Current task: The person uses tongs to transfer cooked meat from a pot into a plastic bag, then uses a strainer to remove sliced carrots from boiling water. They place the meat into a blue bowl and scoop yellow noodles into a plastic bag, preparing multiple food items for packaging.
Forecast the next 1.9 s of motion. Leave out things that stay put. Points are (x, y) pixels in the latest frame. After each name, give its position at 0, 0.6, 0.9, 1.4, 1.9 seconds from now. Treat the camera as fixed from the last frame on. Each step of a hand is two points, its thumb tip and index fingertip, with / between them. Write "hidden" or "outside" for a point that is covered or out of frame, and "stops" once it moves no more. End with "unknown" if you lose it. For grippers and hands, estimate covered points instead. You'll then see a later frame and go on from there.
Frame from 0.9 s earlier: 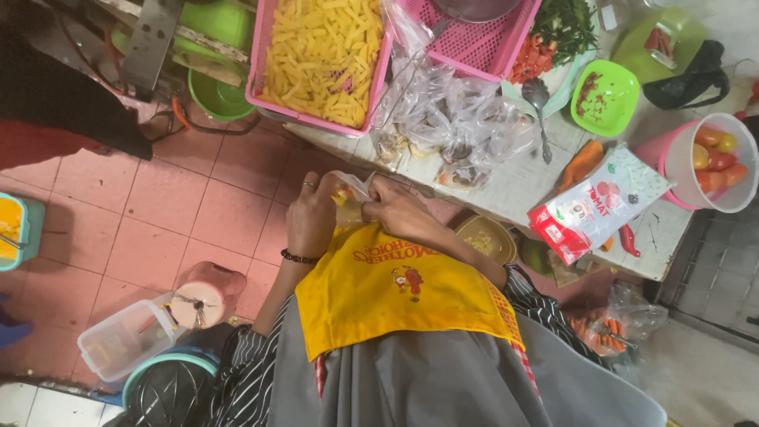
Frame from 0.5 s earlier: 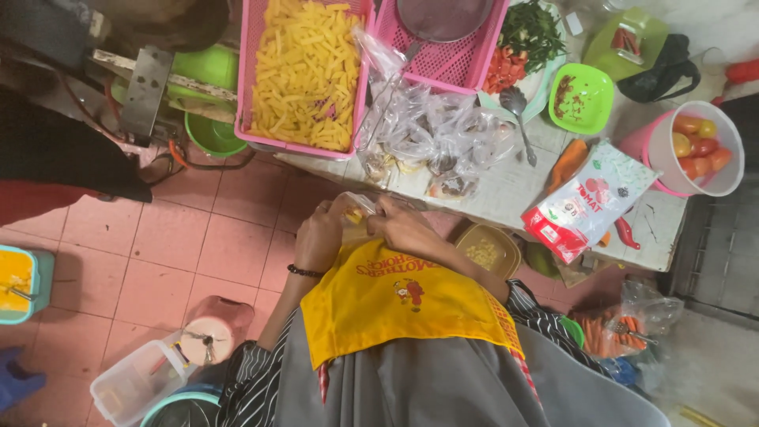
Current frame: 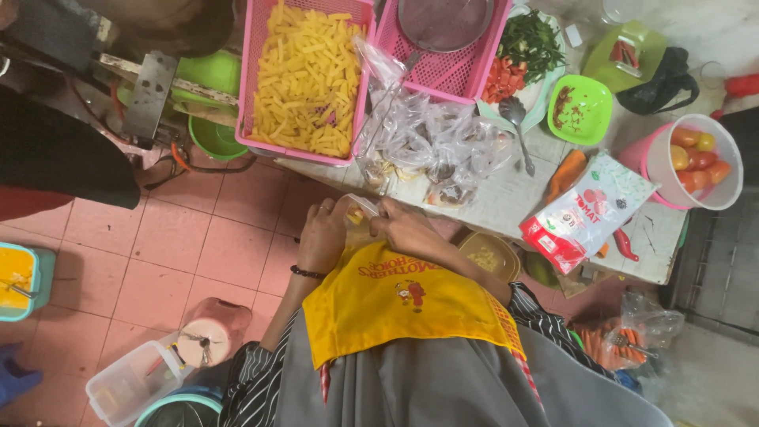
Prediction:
small clear plastic bag with yellow food: (358, 216) (332, 223) (283, 238) (206, 243) (83, 154)
left hand: (337, 217)/(349, 202) (306, 235)/(326, 221) (264, 251)/(276, 235) (188, 260)/(191, 242) (62, 181)/(53, 154)
right hand: (382, 231)/(382, 229) (360, 224)/(356, 226) (311, 240)/(308, 241) (169, 149)/(152, 132) outside

